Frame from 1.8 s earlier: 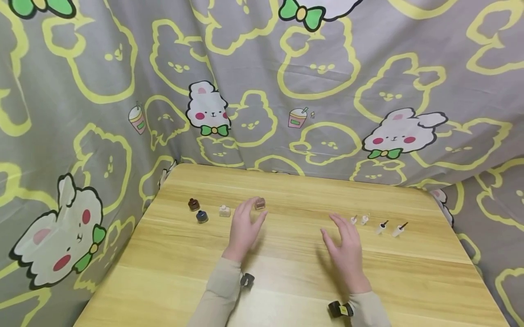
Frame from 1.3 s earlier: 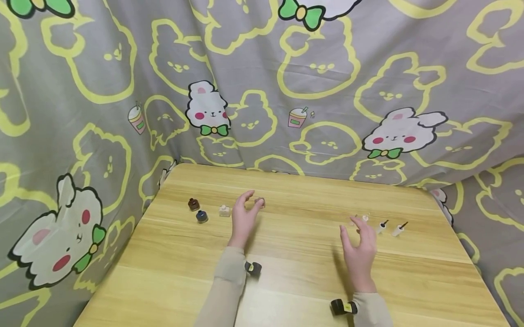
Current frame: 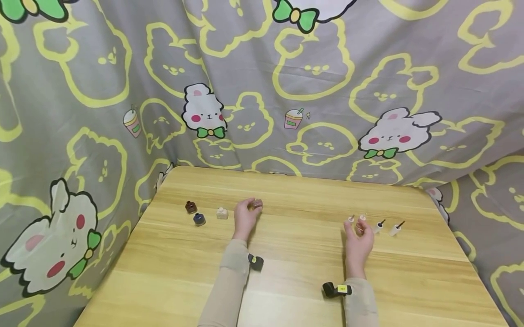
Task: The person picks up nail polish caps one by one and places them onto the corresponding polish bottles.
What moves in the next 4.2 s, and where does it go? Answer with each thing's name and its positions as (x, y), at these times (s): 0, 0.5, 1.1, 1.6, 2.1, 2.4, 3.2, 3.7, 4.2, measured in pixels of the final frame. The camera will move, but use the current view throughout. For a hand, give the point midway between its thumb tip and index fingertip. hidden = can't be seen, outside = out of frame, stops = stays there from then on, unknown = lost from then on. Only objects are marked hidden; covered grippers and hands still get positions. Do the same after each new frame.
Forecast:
pink nail polish bottle: (258, 203) (260, 205) (263, 205) (265, 205) (270, 206) (271, 206) (276, 206) (280, 208) (284, 211)
white cap with pink brush: (350, 219) (350, 219) (351, 219) (350, 219) (350, 220) (350, 219) (343, 215) (337, 211) (330, 211)
left hand: (259, 204) (261, 206) (264, 207) (267, 207) (272, 208) (273, 207) (279, 208) (282, 210) (288, 213)
right hand: (355, 221) (354, 222) (353, 222) (352, 222) (351, 222) (351, 222) (344, 217) (338, 212) (330, 212)

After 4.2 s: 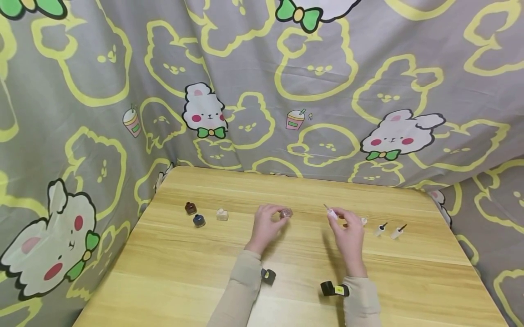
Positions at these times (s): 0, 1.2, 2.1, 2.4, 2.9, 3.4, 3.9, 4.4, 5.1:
pink nail polish bottle: (286, 213) (292, 219) stops
white cap with pink brush: (332, 213) (314, 220) (312, 222) (310, 223) (309, 224) stops
left hand: (289, 215) (296, 220) (300, 223) stops
right hand: (332, 214) (313, 223) (311, 225) (310, 225) stops

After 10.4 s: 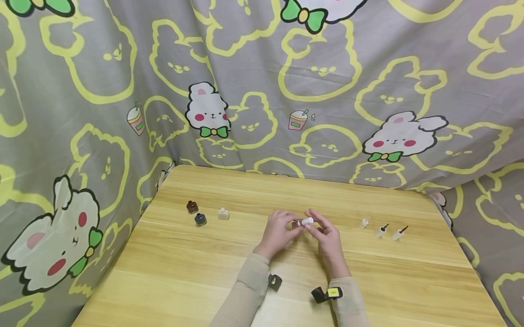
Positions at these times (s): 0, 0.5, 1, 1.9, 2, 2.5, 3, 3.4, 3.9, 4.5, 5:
pink nail polish bottle: (298, 223) (298, 223) (300, 226) (300, 226) (300, 225) (302, 228) (303, 228) (301, 225) (296, 217) (297, 206) (298, 200)
white cap with pink brush: (308, 221) (308, 222) (311, 224) (310, 223) (310, 224) (314, 226) (315, 226) (310, 222) (302, 214) (301, 201) (301, 196)
left hand: (303, 226) (304, 226) (307, 228) (306, 227) (306, 228) (309, 230) (310, 230) (307, 227) (300, 219) (299, 207) (300, 201)
right hand: (309, 219) (309, 222) (311, 224) (310, 222) (310, 223) (314, 228) (315, 227) (315, 222) (328, 219) (344, 224) (364, 233)

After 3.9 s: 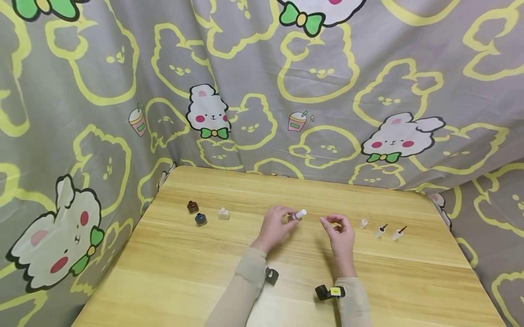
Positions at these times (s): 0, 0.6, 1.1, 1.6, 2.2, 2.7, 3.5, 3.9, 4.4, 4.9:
pink nail polish bottle: (295, 217) (296, 206) (297, 200) stops
white cap with pink brush: (301, 213) (300, 201) (301, 196) (298, 193) stops
left hand: (299, 219) (298, 207) (300, 201) (297, 198) (297, 197) (297, 196) (291, 195) (284, 199) (269, 206) (253, 211)
right hand: (327, 219) (342, 224) (363, 233) (380, 237) (395, 242) (400, 242) (378, 237) (370, 235) (369, 232) (368, 230)

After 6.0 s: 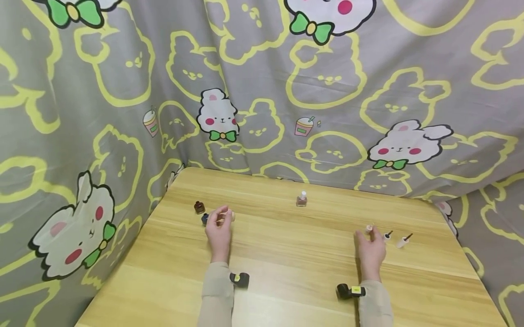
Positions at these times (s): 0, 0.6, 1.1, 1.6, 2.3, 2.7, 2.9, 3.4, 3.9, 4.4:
cream nail polish bottle: (230, 216) (229, 214) (230, 215) (236, 217) (240, 218) (242, 218) (244, 218) (260, 215) (280, 211) (287, 215)
white cap with cream brush: (369, 228) (370, 228) (369, 228) (368, 228) (364, 229) (363, 229) (362, 230) (360, 227) (355, 223) (346, 220)
left hand: (228, 210) (227, 212) (230, 215) (235, 218) (239, 221) (241, 220) (244, 219) (261, 218) (280, 214) (289, 217)
right hand: (370, 230) (370, 230) (369, 230) (368, 231) (365, 231) (365, 232) (365, 233) (361, 229) (356, 224) (347, 220)

